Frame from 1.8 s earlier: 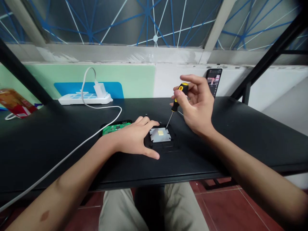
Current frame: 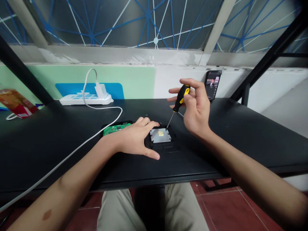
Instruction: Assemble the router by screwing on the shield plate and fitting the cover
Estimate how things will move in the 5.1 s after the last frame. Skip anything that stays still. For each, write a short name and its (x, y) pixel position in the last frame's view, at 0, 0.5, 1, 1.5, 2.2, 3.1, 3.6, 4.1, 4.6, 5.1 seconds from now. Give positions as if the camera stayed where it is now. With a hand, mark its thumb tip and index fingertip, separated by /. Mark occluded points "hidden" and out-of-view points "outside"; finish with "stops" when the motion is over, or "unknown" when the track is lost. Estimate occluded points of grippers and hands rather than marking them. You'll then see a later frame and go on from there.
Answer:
right hand: (186, 93)/(181, 82) (180, 96)/(181, 80) (178, 97)/(180, 82) (180, 96)/(179, 82) (179, 96)/(180, 80) (190, 92)/(188, 78) (185, 93)/(185, 80) stops

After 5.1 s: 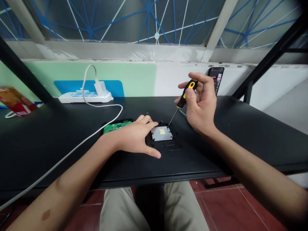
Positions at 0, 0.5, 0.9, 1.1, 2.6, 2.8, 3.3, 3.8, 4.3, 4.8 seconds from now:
black and yellow screwdriver: (184, 99) (183, 100) (185, 98) (185, 98) (179, 98) (179, 98) (179, 98) (178, 98) (189, 101) (182, 106)
left hand: (162, 158)/(160, 123) (162, 158)/(159, 123) (161, 158)/(158, 123) (161, 157)/(158, 123) (163, 138)/(159, 127) (164, 138)/(160, 127) (164, 139)/(160, 123) (164, 137)/(160, 123) (163, 137)/(158, 124) (163, 160)/(160, 125)
right hand: (190, 88)/(189, 76) (189, 89)/(189, 76) (191, 88)/(191, 75) (192, 87)/(192, 75) (184, 91)/(189, 78) (184, 91)/(189, 78) (183, 92)/(189, 79) (185, 92)/(188, 78) (196, 87)/(197, 71) (186, 94)/(184, 79)

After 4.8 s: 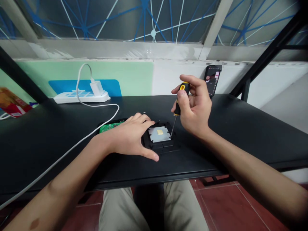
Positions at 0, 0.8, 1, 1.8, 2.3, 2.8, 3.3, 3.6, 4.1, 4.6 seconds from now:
black and yellow screwdriver: (179, 105) (179, 105) (179, 106) (183, 106) (180, 108) (187, 108) (183, 106) (183, 108) (182, 107) (179, 108)
right hand: (183, 92)/(180, 77) (184, 94)/(183, 78) (183, 94)/(182, 78) (192, 93)/(186, 82) (181, 94)/(182, 85) (200, 92)/(187, 89) (191, 87)/(186, 84) (189, 92)/(184, 88) (194, 91)/(182, 84) (179, 97)/(178, 84)

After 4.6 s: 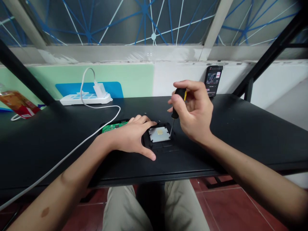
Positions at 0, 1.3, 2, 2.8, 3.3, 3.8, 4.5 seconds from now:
right hand: (176, 98)/(175, 86) (176, 97)/(176, 84) (191, 90)/(178, 82) (173, 98)/(177, 88) (176, 97)/(178, 88) (174, 97)/(179, 90) (182, 93)/(180, 79)

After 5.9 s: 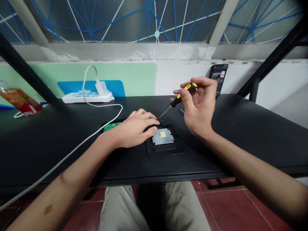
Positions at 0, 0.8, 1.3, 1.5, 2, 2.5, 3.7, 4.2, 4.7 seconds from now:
black and yellow screwdriver: (178, 99) (180, 98) (182, 98) (184, 98) (172, 109) (172, 109) (161, 108) (165, 109) (165, 113)
left hand: (157, 128)/(160, 126) (156, 130)/(161, 124) (158, 130)/(159, 124) (160, 139)/(157, 128) (160, 162)/(157, 129) stops
right hand: (182, 93)/(191, 81) (186, 92)/(194, 80) (189, 90)/(198, 78) (190, 90)/(200, 76) (173, 103)/(184, 90) (171, 103)/(184, 89) (162, 102)/(158, 88) (157, 111)/(163, 93) (165, 113)/(164, 94)

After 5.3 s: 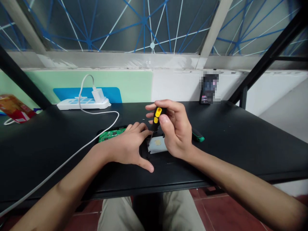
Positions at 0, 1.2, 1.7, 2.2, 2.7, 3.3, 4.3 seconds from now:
right hand: (161, 118)/(156, 104) (154, 120)/(158, 101) (150, 122)/(157, 105) (148, 125)/(158, 104) (152, 126)/(158, 103) (158, 122)/(159, 106) (157, 118)/(159, 101)

